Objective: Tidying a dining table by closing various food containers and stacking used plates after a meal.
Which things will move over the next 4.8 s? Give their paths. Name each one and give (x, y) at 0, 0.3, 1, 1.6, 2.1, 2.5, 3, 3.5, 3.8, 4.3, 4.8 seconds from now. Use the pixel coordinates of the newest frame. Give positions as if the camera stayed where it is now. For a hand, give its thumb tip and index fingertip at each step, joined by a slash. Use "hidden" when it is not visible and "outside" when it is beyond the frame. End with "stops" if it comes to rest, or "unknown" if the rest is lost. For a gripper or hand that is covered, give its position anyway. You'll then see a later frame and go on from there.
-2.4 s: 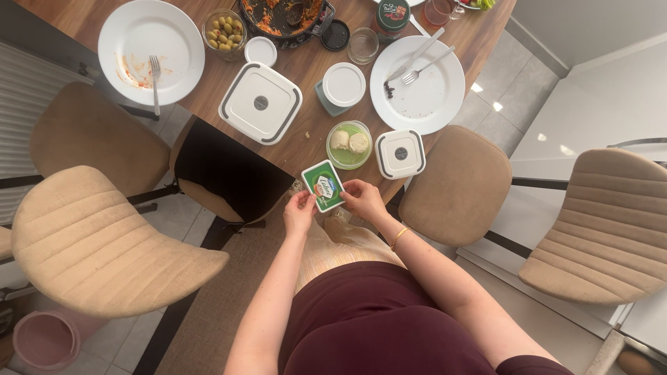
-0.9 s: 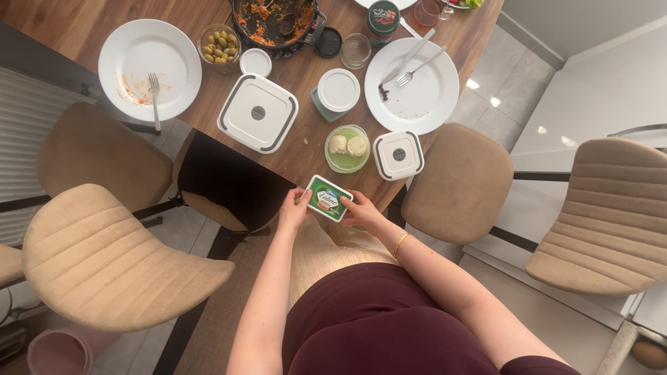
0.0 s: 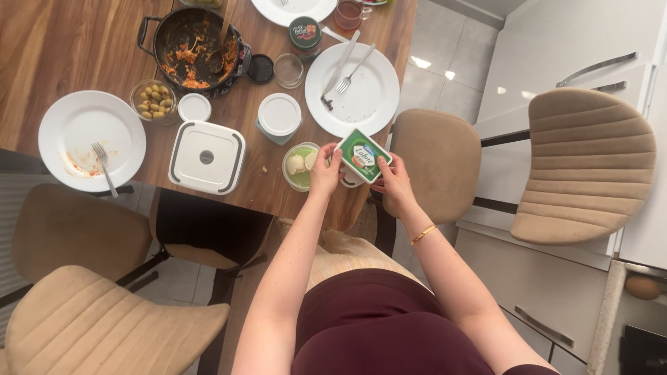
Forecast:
clear round cheese container: (302, 167) (302, 167) (275, 186) (275, 201) (299, 187) hidden hidden hidden hidden hidden hidden
left hand: (337, 148)/(336, 145) (281, 174)/(269, 170) (268, 204)/(262, 195) (268, 217)/(259, 209) (278, 201)/(278, 193) (279, 191)/(267, 178) (291, 183)/(279, 162) (288, 181)/(276, 159) (286, 180)/(277, 159) (289, 185)/(277, 164) (249, 169)/(245, 154)
right hand: (382, 157)/(383, 155) (366, 194)/(363, 195) (309, 180)/(318, 175) (309, 171)/(312, 165) (305, 211)/(291, 203) (292, 188)/(287, 172) (285, 167)/(286, 148) (281, 165)/(284, 143) (281, 165)/(283, 143) (283, 171)/(286, 151) (284, 154)/(283, 136)

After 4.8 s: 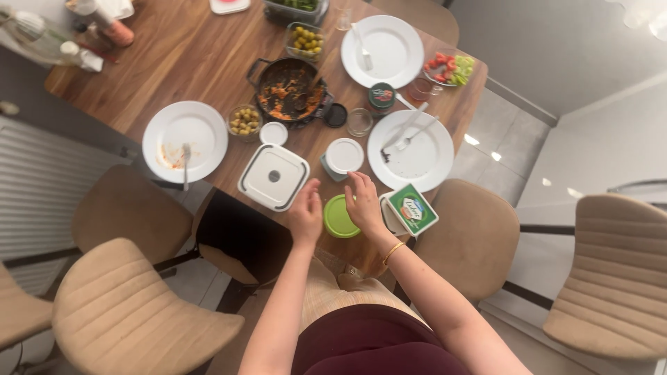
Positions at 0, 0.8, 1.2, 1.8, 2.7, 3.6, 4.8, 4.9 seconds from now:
white plate with sauce stains: (184, 142) (184, 142) (173, 146) (241, 91) (384, 124) (437, 146) (397, 136) (397, 136)
white plate with dark crumbs: (410, 150) (410, 150) (410, 150) (410, 150) (446, 147) (562, 168) (441, 142) (439, 139)
metal fork: (187, 165) (187, 165) (175, 172) (235, 127) (368, 159) (408, 164) (393, 153) (397, 155)
left hand: (315, 193)/(315, 179) (152, 183)/(143, 183) (154, 183)/(155, 179) (201, 129)/(204, 123) (354, 164)/(351, 155) (401, 148)/(401, 145) (392, 168)/(392, 166) (395, 168)/(394, 167)
right hand: (347, 187)/(350, 172) (205, 155)/(211, 145) (213, 151)/(220, 143) (308, 122)/(306, 117) (472, 172)/(466, 168) (587, 211)/(581, 204) (471, 170)/(464, 167) (466, 166)/(460, 163)

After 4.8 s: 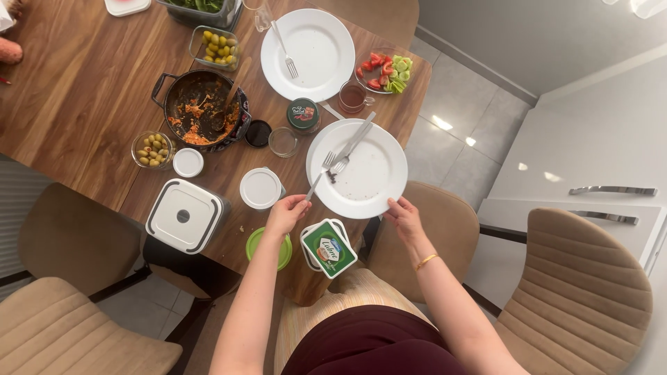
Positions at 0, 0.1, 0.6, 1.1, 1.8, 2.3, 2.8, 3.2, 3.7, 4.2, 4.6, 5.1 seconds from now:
white plate with dark crumbs: (359, 169) (355, 167) (349, 160) (345, 147) (345, 147) (345, 147) (345, 147) (360, 155) (359, 160) (359, 157) (357, 163) (349, 162)
plain white plate: (307, 55) (307, 55) (307, 55) (307, 55) (317, 24) (364, 130) (459, 158) (460, 170) (467, 174) (427, 171) (366, 171) hidden
metal fork: (319, 176) (323, 178) (335, 173) (337, 167) (337, 167) (337, 167) (337, 167) (337, 167) (341, 169) (339, 166) (338, 171) (332, 172)
metal fork: (285, 51) (285, 51) (285, 51) (285, 51) (294, 18) (342, 143) (357, 174) (354, 173) (353, 179) (355, 177) (352, 180) (346, 179)
left hand: (305, 202)/(308, 197) (308, 201)/(310, 198) (320, 190)/(312, 186) (270, 96)/(276, 92) (250, 95)/(255, 89) (333, 134)/(333, 131) (358, 178)/(356, 174) (319, 159)/(313, 156) (317, 166)/(317, 162) (314, 165)/(316, 160) (313, 169)/(314, 165) (307, 173)/(309, 168)
right hand: (391, 199)/(386, 194) (385, 195)/(381, 191) (385, 176)/(389, 192) (330, 98)/(328, 98) (333, 69)/(338, 63) (407, 159)/(403, 149) (488, 200)/(487, 189) (492, 211)/(490, 200) (497, 215)/(495, 207) (456, 204)/(455, 194) (389, 187)/(388, 178) (401, 174)/(396, 167)

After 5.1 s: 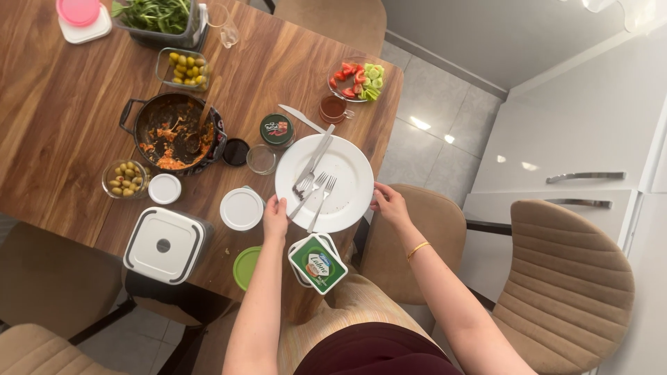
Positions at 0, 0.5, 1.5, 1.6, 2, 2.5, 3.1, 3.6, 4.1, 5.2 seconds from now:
metal fork: (307, 196) (314, 193) (293, 195) stops
small clear glass jar: (262, 159) (262, 159) (257, 168) (254, 166) (304, 163) (322, 160) (329, 164) stops
round black lid: (236, 152) (236, 152) (228, 157) (233, 154) (239, 156) (282, 170) (295, 176) stops
empty glass tea cup: (223, 26) (223, 26) (223, 26) (223, 26) (223, 26) (223, 26) (223, 26) (225, 43) (258, 63) (344, 191)
left hand: (283, 199)/(284, 193) (296, 204)/(285, 197) (219, 176)/(218, 154) (223, 162)/(225, 146) (228, 159)/(230, 135) (272, 186)/(277, 150) (204, 93)/(185, 64) (181, 94)/(166, 69) (200, 108)/(187, 81) (302, 207)/(290, 186)
right hand: (376, 191)/(371, 184) (375, 192)/(376, 180) (243, 167)/(229, 150) (241, 166)/(229, 151) (278, 175)/(278, 140) (299, 169)/(313, 136) (225, 84)/(228, 80) (216, 52)/(222, 58) (258, 73)/(254, 83) (350, 199)/(348, 209)

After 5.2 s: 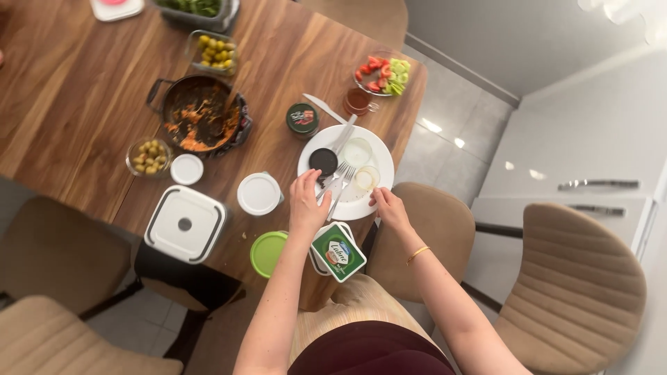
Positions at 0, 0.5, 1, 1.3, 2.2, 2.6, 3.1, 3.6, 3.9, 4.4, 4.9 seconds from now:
round pink lid: outside outside outside outside outside (124, 73) (135, 114) (166, 167) (160, 169) (165, 175) (175, 171)
white rectangular lid: (118, 9) (118, 9) (118, 9) (118, 9) (99, 59) (112, 94) (105, 128) (100, 147) stops
left hand: (328, 194)/(318, 171) (313, 194)/(299, 170) (224, 153)/(207, 129) (146, 99)/(128, 75) (105, 96)/(87, 78) (116, 105)/(96, 90) (107, 151)/(96, 140) (146, 174)/(143, 170) (146, 178)/(144, 172) stops
right hand: (375, 190)/(371, 200) (364, 165)/(367, 158) (238, 124)/(241, 117) (157, 92)/(160, 83) (112, 72)/(117, 70) (108, 88)/(110, 44) (131, 115)/(123, 107) (152, 187)/(150, 183) (132, 188)/(115, 143) (132, 182)/(120, 154) (149, 175)/(132, 150)

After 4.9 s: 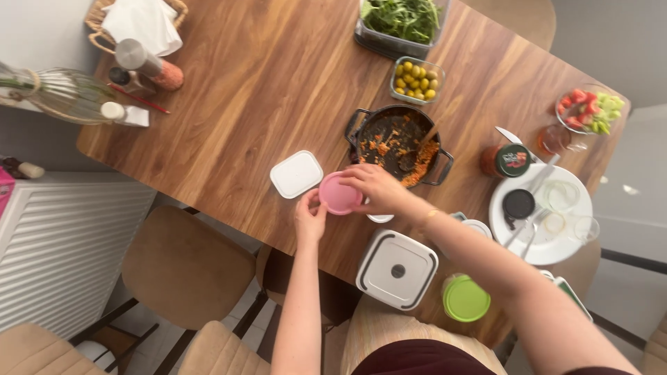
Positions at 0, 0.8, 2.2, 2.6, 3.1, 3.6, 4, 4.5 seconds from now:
round pink lid: (341, 193) (358, 192) stops
white rectangular lid: (296, 174) (296, 174) (404, 65) (414, 61) (481, 172) (469, 184) stops
small jar with white lid: (380, 216) (364, 196) (358, 200) stops
rectangular glass olive container: (416, 80) (416, 80) (404, 72) (415, 64) (479, 175) (470, 188) stops
left hand: (325, 202)/(318, 190) (334, 204)/(325, 195) (389, 95)/(382, 83) (378, 116)/(370, 106) (451, 163)/(449, 153) (457, 186)/(452, 176) (457, 187)/(461, 165) (453, 185)/(459, 160)
right hand: (353, 209)/(339, 182) (375, 217)/(358, 183) (410, 91)/(415, 35) (423, 88)/(430, 26) (486, 196)/(500, 143) (482, 207)/(489, 161) (476, 208)/(487, 160) (476, 204)/(484, 155)

